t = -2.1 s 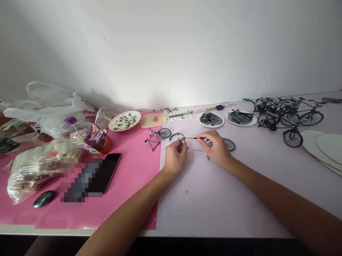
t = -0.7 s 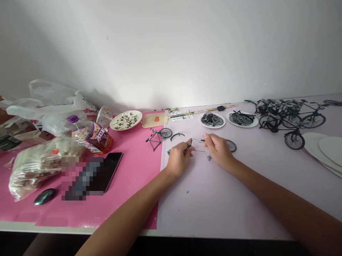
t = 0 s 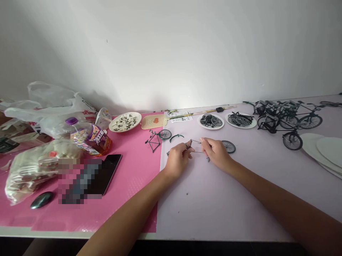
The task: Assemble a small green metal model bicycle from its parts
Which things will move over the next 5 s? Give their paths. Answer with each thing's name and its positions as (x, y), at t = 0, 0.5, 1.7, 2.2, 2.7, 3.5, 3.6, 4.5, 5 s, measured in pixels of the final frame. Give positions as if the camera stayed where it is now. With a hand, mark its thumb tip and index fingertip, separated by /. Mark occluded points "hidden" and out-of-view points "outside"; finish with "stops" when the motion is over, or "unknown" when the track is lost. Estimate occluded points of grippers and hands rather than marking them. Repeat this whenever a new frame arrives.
green model bicycle frame with front wheel: (157, 139) (157, 139) (158, 138) (161, 133) (166, 132) (181, 135) stops
tiny crank with pedal: (189, 144) (190, 143) (197, 141) (194, 143) (194, 143) (194, 142) (195, 142) (193, 142) (192, 143)
left hand: (190, 148)/(193, 153) (193, 146)/(195, 148) (157, 141)/(146, 144) (157, 134)/(156, 137) (163, 129)/(164, 134) (186, 143)/(182, 139) (188, 145)/(185, 141) stops
right hand: (200, 139)/(205, 153) (203, 139)/(201, 144) (197, 143)/(198, 144) (196, 145)/(196, 146) (196, 144)/(196, 146) (196, 143)/(195, 144) (197, 142)/(196, 144) (196, 144)/(195, 145) (194, 144)/(194, 146)

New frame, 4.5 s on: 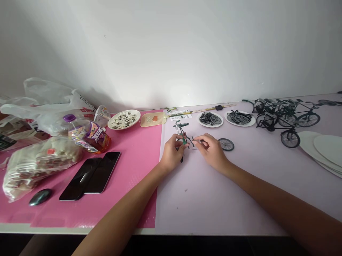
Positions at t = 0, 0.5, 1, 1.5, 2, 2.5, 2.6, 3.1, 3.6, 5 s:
left hand: (189, 144)/(184, 141) (188, 144)/(185, 141) (189, 145)/(187, 141) (188, 145)/(187, 142) (189, 144)/(186, 143) (185, 143)/(184, 141) (185, 143)/(184, 142) (184, 143)/(184, 141) (184, 143)/(184, 141) (180, 147)/(184, 143)
right hand: (195, 141)/(194, 143) (193, 142)/(193, 144) (193, 145)/(191, 146) (192, 145)/(191, 146) (192, 146)/(191, 147) (198, 139)/(197, 140) (196, 140)/(196, 142) (195, 140)/(195, 142) (195, 141)/(194, 142) (195, 142)/(201, 148)

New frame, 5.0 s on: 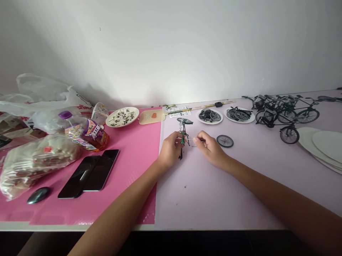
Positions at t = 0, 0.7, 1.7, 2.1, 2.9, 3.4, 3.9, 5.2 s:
left hand: (179, 145)/(184, 140) (179, 142)/(185, 136) (185, 138)/(185, 135) (185, 137)/(183, 135) (187, 138)/(186, 136) stops
right hand: (194, 139)/(201, 145) (193, 141)/(197, 143) (197, 137)/(201, 140) (196, 135)/(201, 140) (198, 133)/(204, 144) (196, 136)/(199, 138) (199, 132)/(202, 144) (198, 134)/(201, 138)

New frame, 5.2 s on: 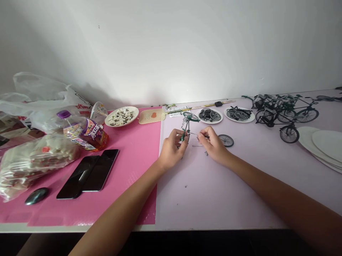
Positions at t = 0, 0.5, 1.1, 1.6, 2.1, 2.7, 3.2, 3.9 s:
green model bicycle frame with front wheel: (186, 126) (187, 127) (164, 127) stops
small precision screwdriver: (202, 136) (203, 136) (199, 132) (203, 133) (203, 133) (193, 141) (204, 135) (205, 141)
green miniature chain guard: hidden hidden (180, 151) (180, 151) (180, 151) (187, 147) (190, 144) (190, 144)
left hand: (188, 138)/(185, 137) (189, 139)/(185, 137) (168, 127)/(164, 128) (170, 131)/(165, 132) stops
right hand: (198, 134)/(202, 137) (197, 133)/(202, 138) (202, 132)/(201, 143) (194, 137)/(203, 140) (194, 140)/(203, 140) (190, 149)/(196, 149) (197, 140)/(204, 142) (197, 142)/(212, 149)

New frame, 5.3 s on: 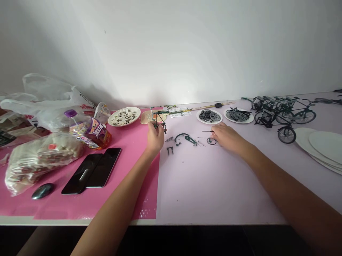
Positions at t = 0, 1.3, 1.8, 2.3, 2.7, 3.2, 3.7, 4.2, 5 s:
green model bicycle frame with front wheel: (159, 122) (175, 125) (183, 128) (186, 128) (187, 128) (186, 128) (186, 128) (186, 127) (182, 128)
small precision screwdriver: (210, 131) (200, 135) (205, 131) (205, 130) (206, 131) (206, 131) (202, 134) (205, 135) (200, 137)
left hand: (160, 125)/(158, 125) (175, 129)/(173, 130) (185, 132)/(185, 129) (188, 134)/(188, 129) (188, 135)/(190, 130) (188, 135)/(191, 130) (189, 137)/(191, 133) (190, 138)/(189, 132) (187, 140)/(188, 131)
right hand: (212, 135)/(217, 137) (204, 130)/(207, 140) (202, 132)/(202, 133) (203, 129)/(203, 130) (202, 129)/(203, 132) (202, 130)/(202, 132) (202, 129)/(208, 143) (198, 132)/(210, 142) (195, 137)/(197, 140)

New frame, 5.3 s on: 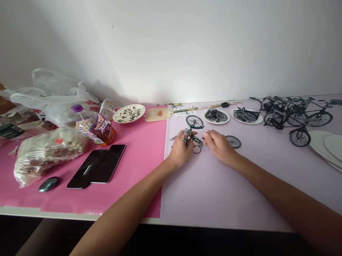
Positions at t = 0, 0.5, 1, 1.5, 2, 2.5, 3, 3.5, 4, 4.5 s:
black miniature chain loop: (197, 149) (197, 149) (197, 149) (197, 149) (197, 149) (199, 151) (199, 143) (197, 141) (191, 137) (190, 138)
left hand: (192, 140)/(196, 134) (190, 139)/(193, 134) (191, 140)/(195, 134) (188, 137)/(191, 132) (187, 136)/(191, 131) (187, 138)/(191, 131) (190, 138)/(192, 132) (193, 140)/(194, 133) (197, 143)/(198, 141) (200, 143)/(198, 140)
right hand: (205, 133)/(208, 145) (199, 139)/(204, 141) (202, 138)/(203, 135) (205, 136)/(206, 132) (206, 136)/(205, 137) (197, 146)/(197, 148) (201, 137)/(202, 139) stops

